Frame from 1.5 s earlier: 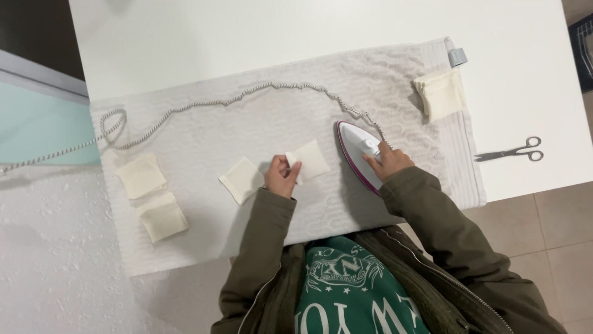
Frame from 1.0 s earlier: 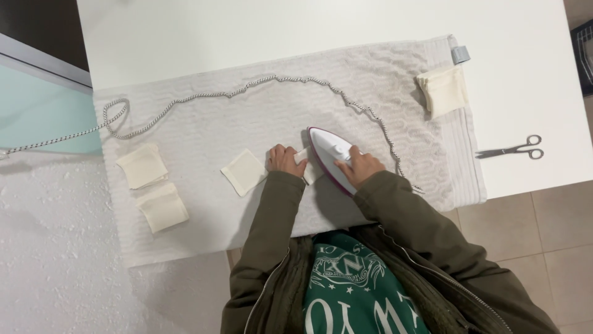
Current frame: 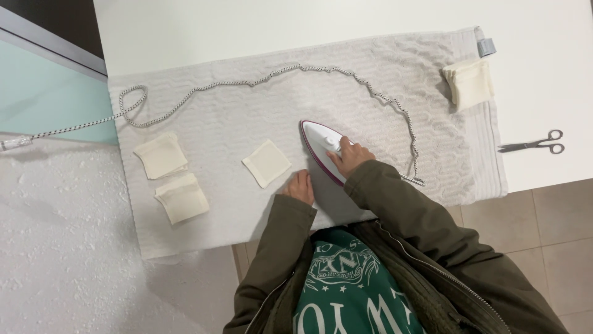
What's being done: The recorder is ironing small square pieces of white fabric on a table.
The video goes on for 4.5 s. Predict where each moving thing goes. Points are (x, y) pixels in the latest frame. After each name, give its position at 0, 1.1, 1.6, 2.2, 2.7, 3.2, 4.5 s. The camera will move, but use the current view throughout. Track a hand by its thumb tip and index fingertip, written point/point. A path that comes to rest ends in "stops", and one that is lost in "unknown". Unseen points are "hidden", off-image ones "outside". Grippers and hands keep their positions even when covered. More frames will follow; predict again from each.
white and magenta iron: (325, 149) (329, 148) (325, 142) (324, 148) (330, 146) (326, 143) (348, 145)
left hand: (307, 177)/(305, 176) (307, 178)/(306, 175) (307, 179)/(305, 173) (307, 179)/(306, 172) (291, 155)/(275, 134) (291, 153)/(276, 133) (325, 168)/(316, 144)
right hand: (329, 153)/(345, 147) (331, 149)/(347, 144) (327, 146)/(342, 141) (327, 151)/(343, 145) (331, 148)/(347, 143) (329, 146)/(346, 143) (349, 145)/(366, 142)

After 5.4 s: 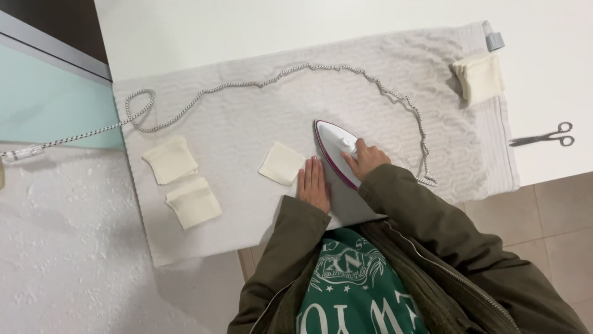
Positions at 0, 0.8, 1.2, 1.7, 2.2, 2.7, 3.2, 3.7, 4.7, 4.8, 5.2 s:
white and magenta iron: (340, 151) (342, 154) (339, 149) (345, 158) (358, 148) (349, 152) (338, 149) (354, 149) (334, 146) (339, 152) (337, 147)
right hand: (342, 152)/(359, 144) (343, 153)/(360, 147) (343, 154)/(359, 150) (350, 161)/(365, 156) (363, 149)/(378, 143) (353, 152)/(368, 146) (343, 153)/(360, 149) (357, 153)/(371, 150) (339, 150)/(355, 143) stops

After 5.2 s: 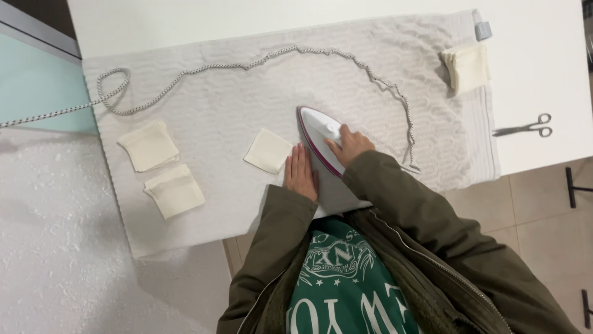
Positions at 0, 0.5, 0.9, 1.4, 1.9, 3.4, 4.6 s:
white and magenta iron: (323, 138) (331, 137) (358, 135) (373, 118) stops
small white fabric square: (315, 144) (315, 144) (324, 148) (314, 156) (257, 161) (109, 163) (119, 155)
small white fabric square: (268, 150) (268, 150) (268, 150) (268, 150) (249, 166) (76, 172) hidden
left hand: (316, 173)/(305, 150) (316, 178)/(302, 155) (313, 147)/(304, 130) (309, 155)/(305, 149) (248, 166)/(232, 153) (144, 165)/(138, 151) (192, 181)/(174, 170)
right hand: (328, 142)/(345, 135) (334, 139)/(351, 133) (362, 133)/(380, 127) (324, 157)/(323, 117) (268, 155)/(270, 138) (151, 143)/(148, 133) (449, 43)/(447, 35)

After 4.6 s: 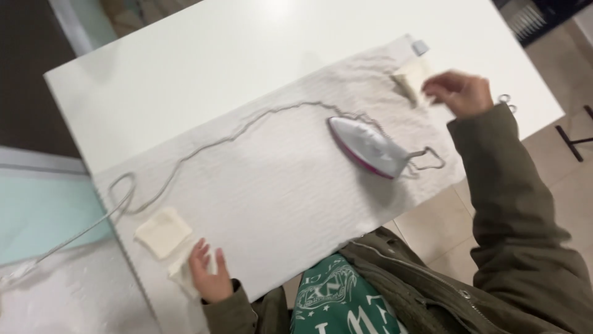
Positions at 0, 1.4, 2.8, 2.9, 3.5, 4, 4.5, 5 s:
white and magenta iron: (367, 148) (363, 173) (367, 179) (357, 192) (329, 203) (329, 208) (328, 200) (333, 192)
stack of white fabric squares: (412, 82) (271, 186) (245, 190) stops
small white fabric square: hidden hidden (336, 212) (333, 218) hidden hidden (328, 233) (328, 233)
left hand: (217, 249)/(199, 241) (264, 188)/(256, 175) (317, 200)/(305, 190) (313, 203)/(300, 192) (310, 223)/(310, 215) (303, 222)/(303, 219) (300, 222)/(301, 216) (325, 226)/(324, 209)
right hand: (431, 90)/(427, 84) (372, 182)/(376, 153) (379, 184)/(388, 174) (366, 194)/(375, 184) (338, 208)/(348, 196) (337, 213)/(348, 201) (332, 203)/(347, 194) (338, 195)/(353, 185)

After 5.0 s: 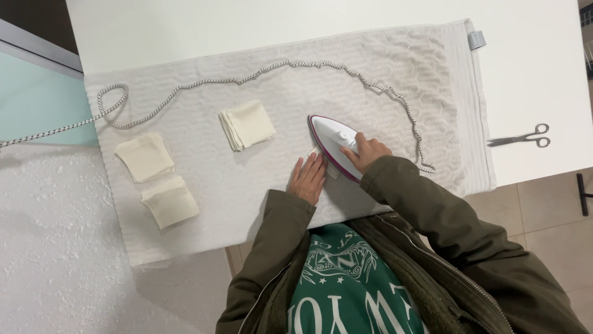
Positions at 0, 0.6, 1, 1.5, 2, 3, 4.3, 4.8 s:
white and magenta iron: (337, 146) (338, 145) (335, 149) (332, 149) (329, 145) (339, 143) (330, 150) (328, 156)
left hand: (323, 179)/(325, 162) (323, 180)/(326, 162) (316, 173)/(313, 157) (315, 173)/(312, 157) (316, 173)/(312, 158) (317, 174)/(314, 159) (314, 173)/(312, 160) (294, 169)/(295, 157)
right hand: (341, 150)/(359, 142) (342, 149)/(360, 144) (337, 153)/(353, 145) (337, 153)/(353, 144) (335, 151)/(351, 143) (341, 145)/(360, 138) (333, 154)/(350, 147) (330, 158)/(347, 149)

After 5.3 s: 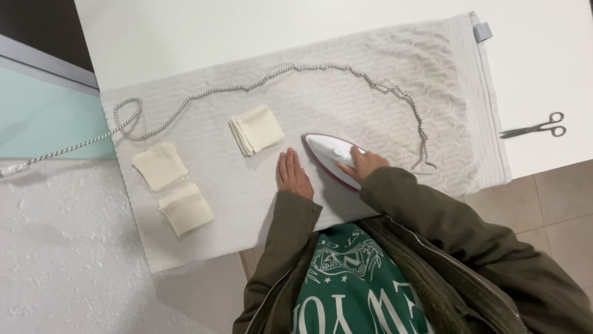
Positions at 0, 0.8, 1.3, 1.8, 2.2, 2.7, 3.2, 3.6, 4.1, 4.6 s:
white and magenta iron: (334, 160) (393, 143) (398, 141) (363, 143) (335, 150) (339, 150) (332, 152) (327, 158) stops
small white fabric square: hidden (351, 157) (385, 145) (328, 173) (356, 195) stops
left hand: (301, 169)/(293, 152) (339, 149)/(345, 134) (340, 151)/(340, 140) (309, 185)/(302, 171) (326, 192)/(319, 169) (325, 192)/(325, 171) (314, 188)/(317, 172) (309, 185)/(307, 170) stops
right hand: (338, 164)/(356, 155) (397, 145)/(415, 141) (404, 143)/(420, 141) (365, 150)/(383, 143) (336, 154)/(354, 147) (341, 149)/(359, 146) (335, 155)/(353, 146) (332, 161)/(348, 155) stops

